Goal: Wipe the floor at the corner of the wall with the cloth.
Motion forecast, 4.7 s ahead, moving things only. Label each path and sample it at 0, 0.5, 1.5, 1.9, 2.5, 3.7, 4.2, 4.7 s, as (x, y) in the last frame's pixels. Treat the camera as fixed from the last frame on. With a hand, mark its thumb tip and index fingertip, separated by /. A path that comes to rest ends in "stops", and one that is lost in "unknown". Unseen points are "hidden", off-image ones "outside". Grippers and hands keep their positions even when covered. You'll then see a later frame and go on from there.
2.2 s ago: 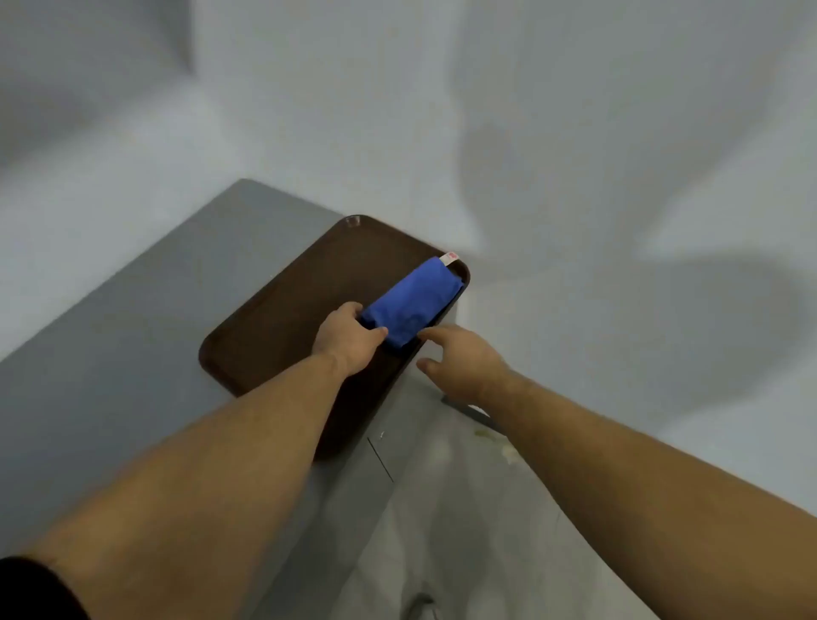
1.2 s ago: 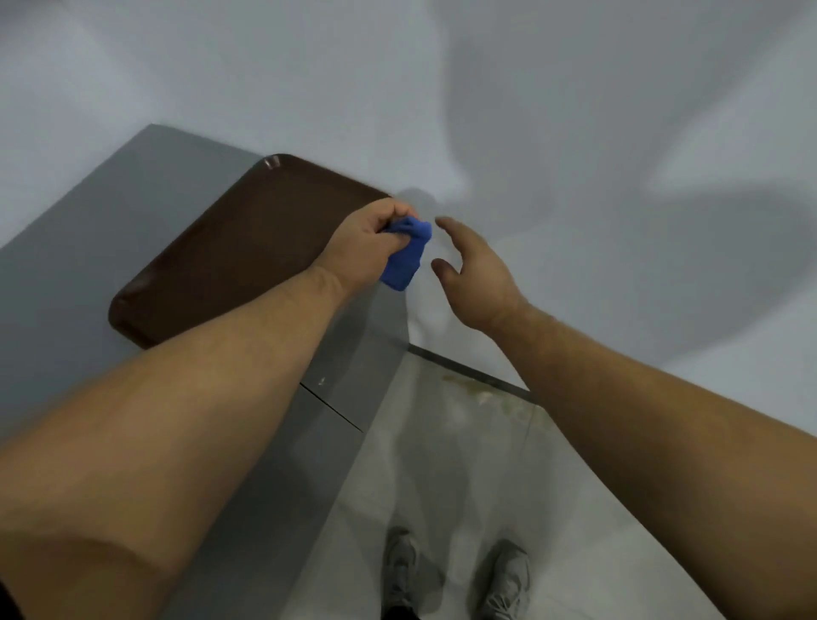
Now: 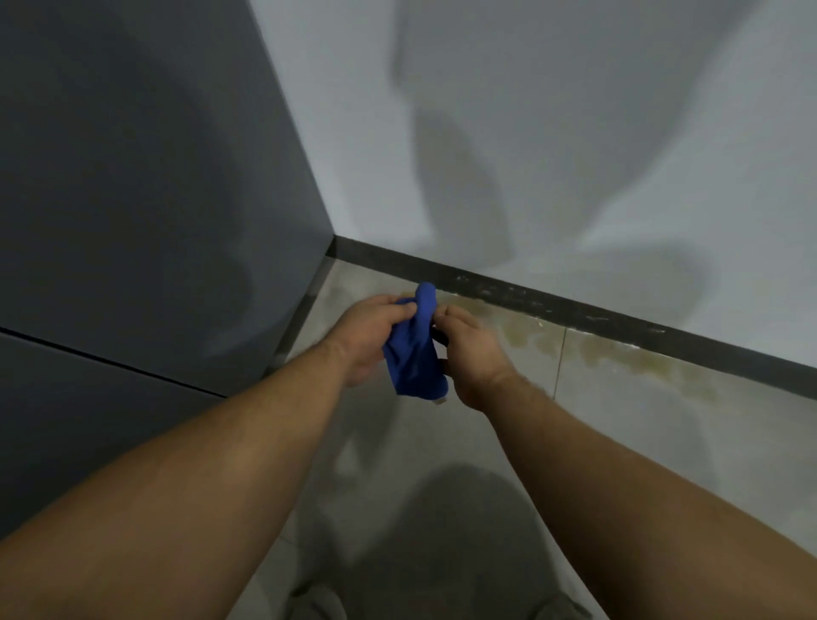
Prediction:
blue cloth: (415, 348) (411, 351) (421, 345) (424, 347) (440, 324) (465, 331) (482, 335) (479, 334)
left hand: (411, 308)/(423, 309) (402, 328)/(402, 321) (399, 356)/(397, 325) (388, 335)/(382, 312) (388, 335)/(379, 309) (425, 341)/(417, 311) stops
right hand: (435, 315)/(416, 319) (419, 346)/(433, 345) (420, 353)/(419, 326) (398, 353)/(406, 322) (418, 320)/(426, 295) (440, 323)/(453, 299) (459, 326)/(472, 303) (457, 327)/(466, 302)

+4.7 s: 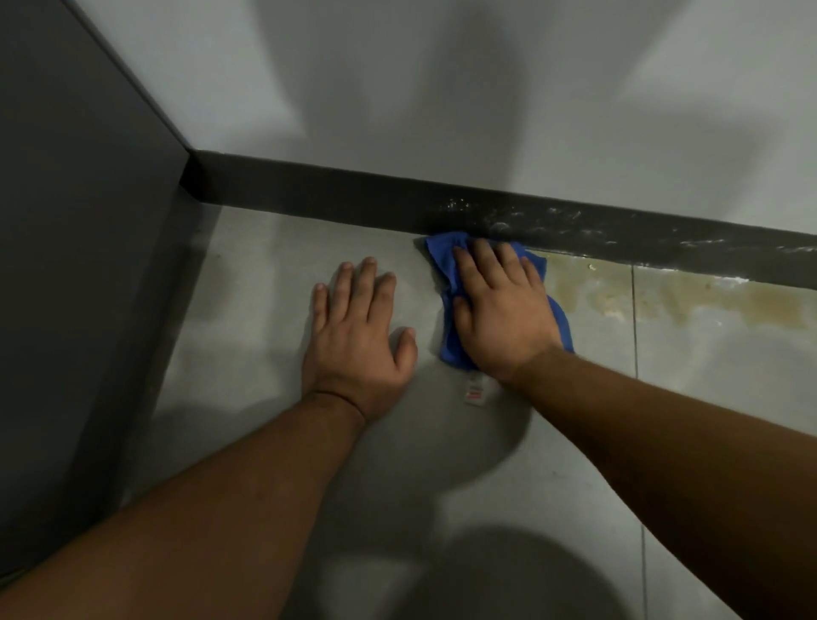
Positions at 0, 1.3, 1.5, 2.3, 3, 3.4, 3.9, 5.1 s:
blue cloth: (495, 302) (524, 315) (555, 329) (601, 362) (623, 326) (629, 349) (607, 328) (572, 293)
left hand: (407, 331)/(383, 273) (413, 333)/(393, 278) (470, 344)/(463, 287) (477, 338)/(467, 287) (477, 340)/(467, 289) (478, 339)/(468, 287) (477, 339)/(467, 289) (464, 337)/(452, 290)
right hand: (456, 295)/(464, 249) (485, 309)/(490, 261) (515, 321)/(530, 274) (559, 353)/(570, 302) (591, 311)/(606, 267) (595, 336)/(600, 289) (599, 311)/(607, 284) (611, 262)/(617, 252)

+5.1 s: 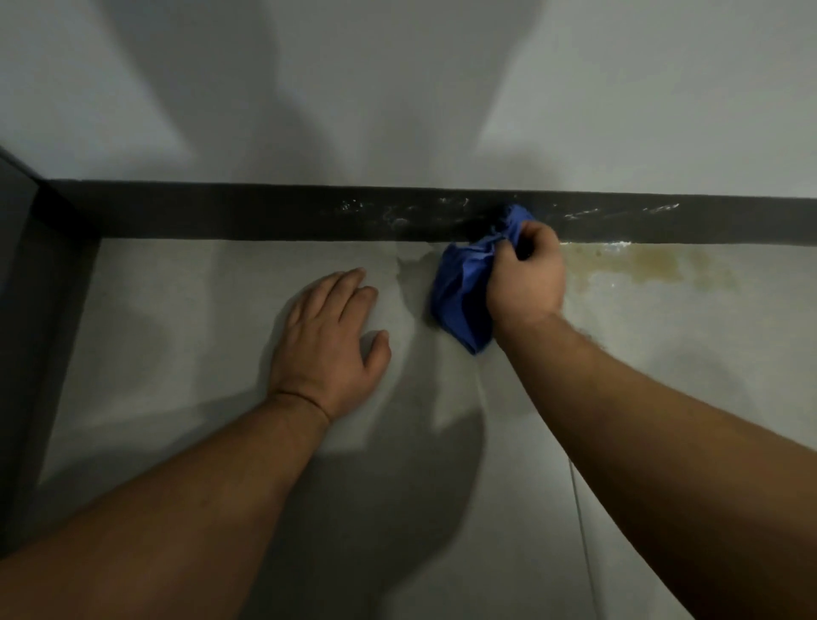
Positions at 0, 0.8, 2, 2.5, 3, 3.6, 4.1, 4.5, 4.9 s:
blue cloth: (477, 275) (447, 253) (413, 253) (395, 311) (361, 293) (364, 246) (348, 246) (390, 243) (394, 255)
left hand: (380, 334)/(365, 290) (376, 331)/(366, 289) (351, 321)/(341, 283) (332, 302)/(322, 271) (378, 277)/(352, 266) (373, 212)/(365, 224) (331, 217)/(321, 236) (408, 220)/(397, 244) (401, 247)/(398, 250)
right hand: (506, 241)/(509, 230) (475, 217)/(476, 205) (435, 229)/(435, 208) (465, 301)/(458, 281) (462, 354)/(468, 310) (462, 356)/(467, 317) stops

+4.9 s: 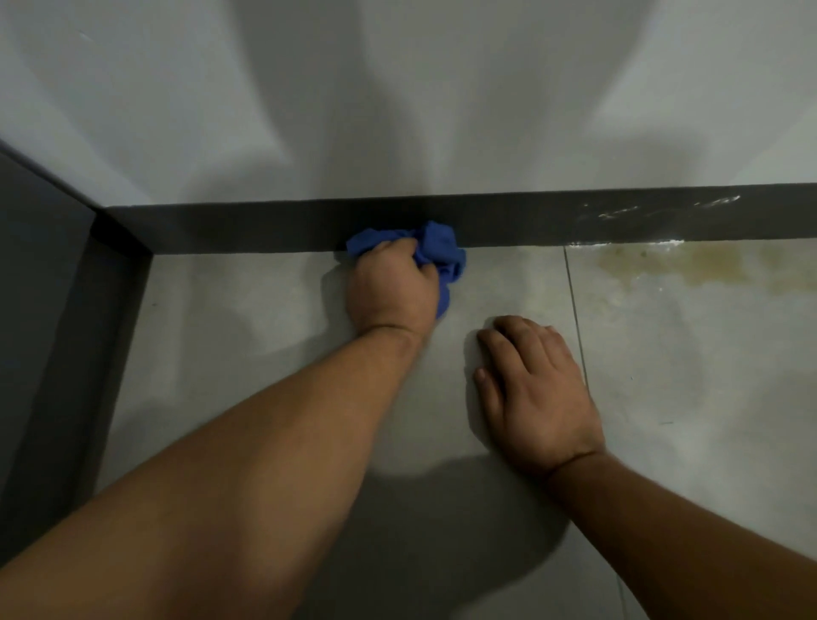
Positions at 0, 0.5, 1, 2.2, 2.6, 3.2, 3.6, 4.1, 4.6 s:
blue cloth: (412, 263) (409, 256) (458, 291) (563, 351) (596, 311) (630, 312) (633, 323) (657, 309) (680, 309)
left hand: (419, 255)/(417, 258) (427, 249)/(416, 255) (476, 312)/(473, 287) (502, 333)/(489, 292) (506, 335)/(494, 293) (506, 337)/(495, 288) (542, 324)/(538, 279) (551, 323)/(541, 275) (550, 324)/(540, 276)
right hand: (482, 368)/(490, 330) (482, 365)/(489, 329) (554, 387)/(542, 363) (513, 352)/(502, 303) (538, 314)/(563, 257) (569, 312)/(600, 257) (569, 326)/(578, 270) (605, 295)/(624, 245) (627, 290)/(645, 246)

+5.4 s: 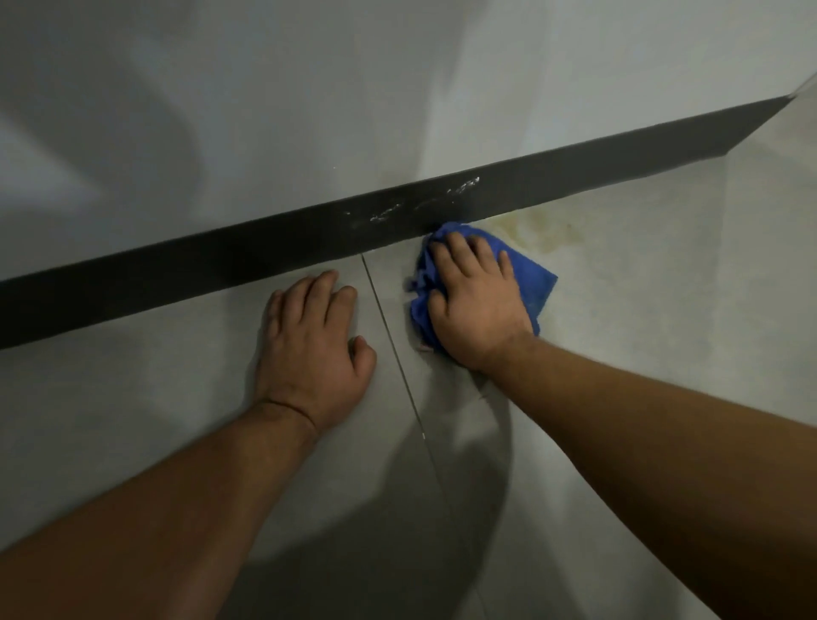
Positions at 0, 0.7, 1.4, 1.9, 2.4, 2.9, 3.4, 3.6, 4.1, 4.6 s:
blue cloth: (479, 288) (529, 293) (568, 268) (602, 267) (532, 250) (452, 278) (445, 279) (403, 294) (417, 285) (355, 292)
left hand: (358, 339)/(343, 293) (386, 328)/(366, 281) (388, 330)/(366, 283) (385, 329)/(365, 283) (387, 331)/(365, 282) (388, 331)/(366, 280) (327, 342)/(303, 293) (323, 344)/(304, 294) stops
right hand: (433, 285)/(439, 242) (480, 294)/(495, 249) (521, 257)/(550, 220) (575, 247)/(593, 219) (506, 230)/(531, 209) (417, 270)/(424, 239) (411, 266)/(423, 239) (360, 286)/(369, 253) (430, 247)/(431, 233) (362, 247)/(364, 237)

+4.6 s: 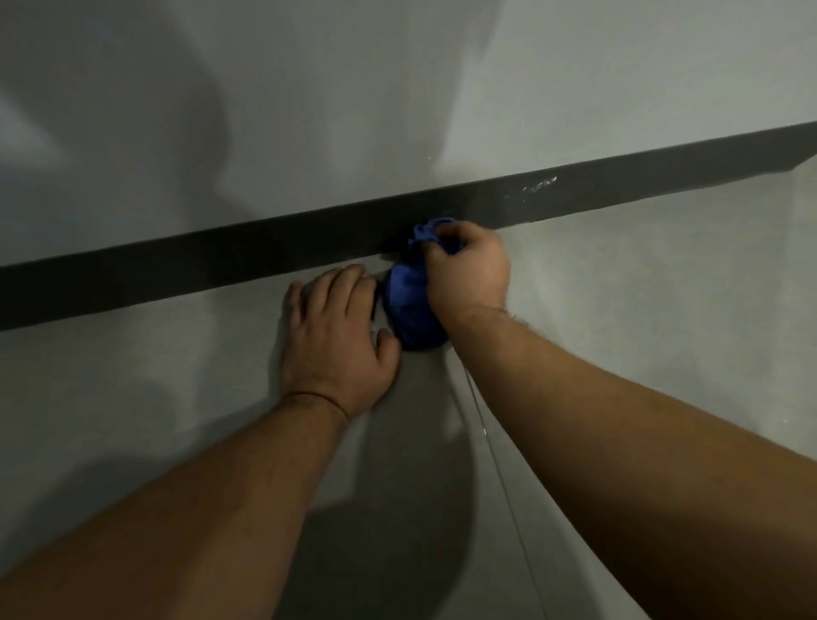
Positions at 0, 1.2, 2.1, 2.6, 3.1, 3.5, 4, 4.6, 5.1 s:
blue cloth: (419, 284) (549, 266) (450, 259) (414, 256) (547, 261) (482, 256) (478, 276) (528, 269) (459, 290)
left hand: (388, 331)/(368, 282) (382, 332)/(369, 288) (387, 335)/(367, 287) (393, 331)/(367, 291) (386, 334)/(367, 288) (388, 335)/(368, 286) (350, 341)/(330, 293) (343, 372)/(325, 319) (334, 381)/(323, 321)
right hand: (430, 239)/(432, 230) (595, 230)/(580, 229) (466, 250)/(469, 215) (418, 248)/(435, 211) (528, 228)/(553, 214) (466, 265)/(470, 246) (473, 278)/(469, 239) (530, 272)/(513, 226) (425, 311)/(406, 264)

